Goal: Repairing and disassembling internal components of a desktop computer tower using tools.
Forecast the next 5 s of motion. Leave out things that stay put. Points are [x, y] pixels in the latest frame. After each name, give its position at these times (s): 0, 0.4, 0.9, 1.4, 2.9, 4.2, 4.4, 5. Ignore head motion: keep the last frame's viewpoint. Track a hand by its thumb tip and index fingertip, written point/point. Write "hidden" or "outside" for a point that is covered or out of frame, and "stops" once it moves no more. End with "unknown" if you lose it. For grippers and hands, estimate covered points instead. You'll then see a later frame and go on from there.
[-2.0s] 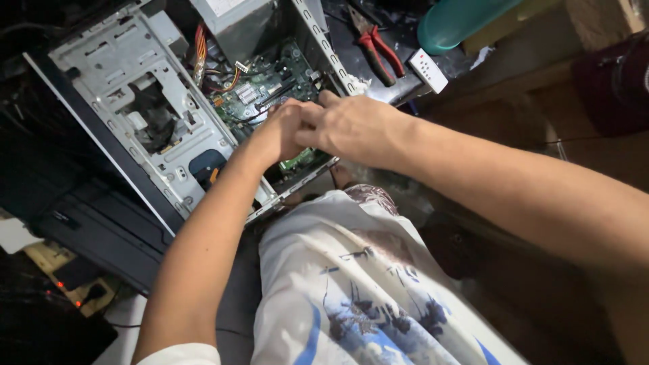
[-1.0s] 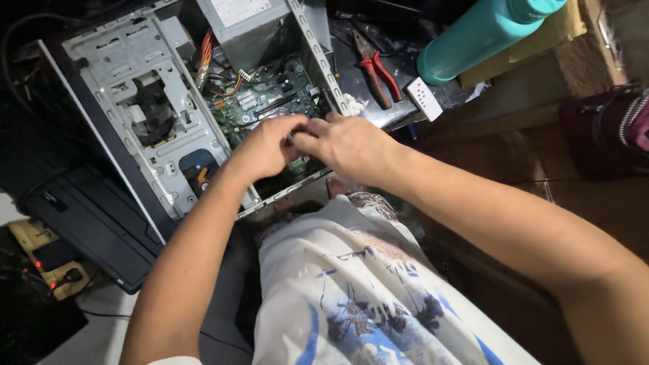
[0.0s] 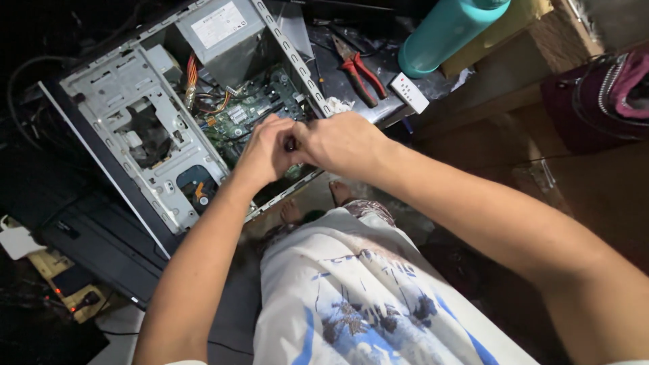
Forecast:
left hand: [306, 159]/[300, 141] [306, 156]/[308, 139] [299, 152]/[300, 136] [294, 163]/[268, 128] [289, 160]/[267, 129] [283, 151]/[268, 130] [282, 156]/[267, 130] [275, 150]/[264, 130]
right hand: [303, 163]/[299, 141] [313, 164]/[293, 141] [316, 165]/[289, 146] [293, 152]/[310, 142] [293, 156]/[308, 141] [294, 164]/[299, 144] [301, 160]/[302, 150] [315, 163]/[289, 157]

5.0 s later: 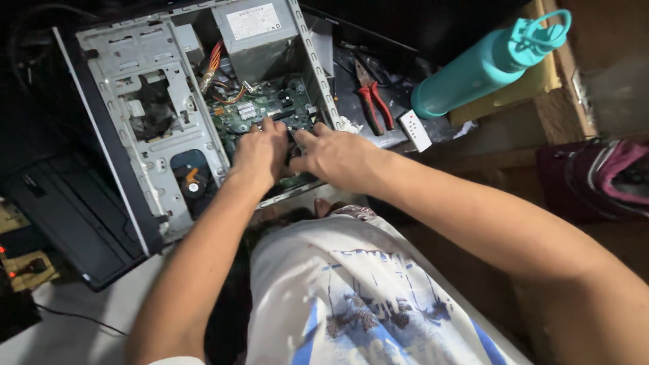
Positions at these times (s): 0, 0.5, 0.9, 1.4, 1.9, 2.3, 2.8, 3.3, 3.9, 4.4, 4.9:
yellow and black screwdriver: hidden hidden [290, 164] [267, 157] hidden hidden hidden [262, 174] hidden hidden hidden
left hand: [278, 154]/[272, 132] [278, 157]/[271, 133] [272, 158]/[268, 139] [254, 166]/[243, 132] [243, 176]/[239, 150] [244, 178]/[238, 151] [252, 178]/[232, 145] [250, 189]/[251, 172] [259, 187]/[253, 181] [259, 171]/[246, 158] [273, 164]/[257, 159]
right hand: [318, 175]/[294, 163] [320, 187]/[288, 174] [321, 183]/[304, 172] [267, 173]/[266, 150] [244, 178]/[248, 156] [256, 175]/[255, 159] [260, 176]/[249, 148] [307, 152]/[288, 135] [303, 142]/[293, 135] [269, 176]/[262, 166] [270, 172]/[261, 167]

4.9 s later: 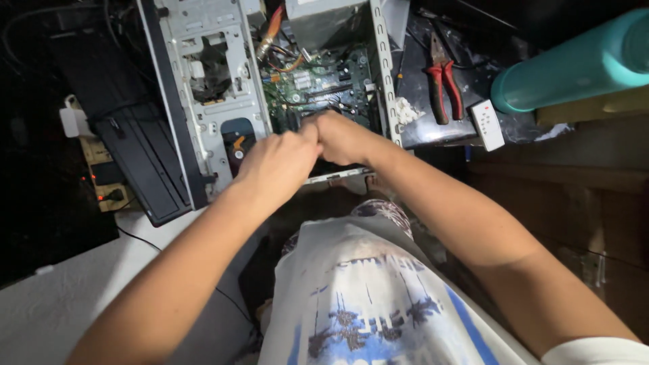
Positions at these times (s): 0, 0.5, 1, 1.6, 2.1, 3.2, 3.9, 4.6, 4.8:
left hand: [316, 148]/[300, 139] [300, 161]/[299, 146] [298, 171]/[305, 151] [329, 158]/[298, 157] [311, 153]/[294, 145] [292, 159]/[287, 142] [290, 156]/[299, 138] [301, 158]/[299, 137] [294, 158]/[296, 139]
right hand: [314, 152]/[306, 145] [309, 156]/[294, 149] [316, 151]/[307, 146] [352, 106]/[345, 100] [305, 153]/[308, 139] [307, 160]/[284, 148] [303, 157]/[296, 149] [304, 157]/[290, 154] [309, 162]/[284, 158]

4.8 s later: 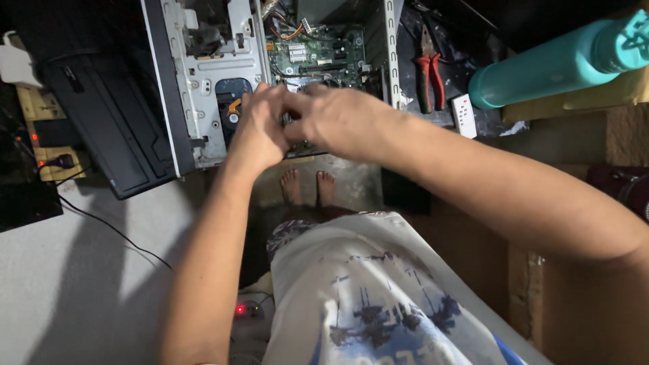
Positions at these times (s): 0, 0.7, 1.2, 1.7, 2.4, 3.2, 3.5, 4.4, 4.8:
yellow and black screwdriver: hidden [288, 120] hidden hidden [287, 118] [366, 96] [402, 86] [386, 91] [383, 90]
left hand: [291, 129]/[296, 109] [302, 129]/[302, 108] [297, 125]/[298, 102] [293, 128]/[299, 107] [304, 124]/[298, 110] [284, 101]/[300, 69] [339, 119]/[337, 69] [332, 129]/[326, 79] [332, 130]/[325, 82]
right hand: [317, 129]/[291, 123] [289, 136]/[290, 108] [311, 130]/[293, 122] [310, 129]/[293, 117] [302, 128]/[294, 109] [329, 158]/[305, 148] [431, 113]/[410, 99] [383, 110]/[392, 93] [382, 111]/[391, 94]

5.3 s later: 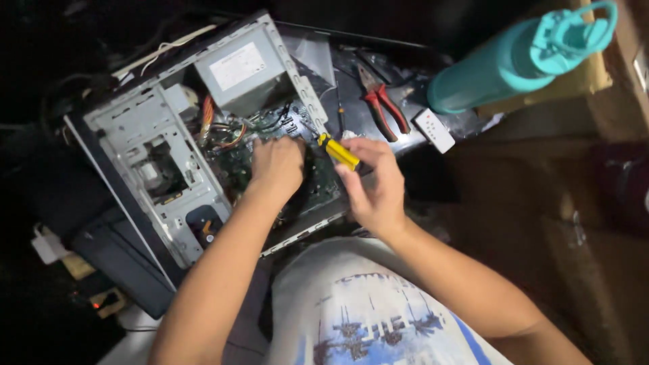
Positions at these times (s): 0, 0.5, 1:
yellow and black screwdriver: [338, 151] [354, 151] [341, 152]
right hand: [339, 167]/[353, 152] [356, 164]/[373, 151] [342, 162]/[357, 149]

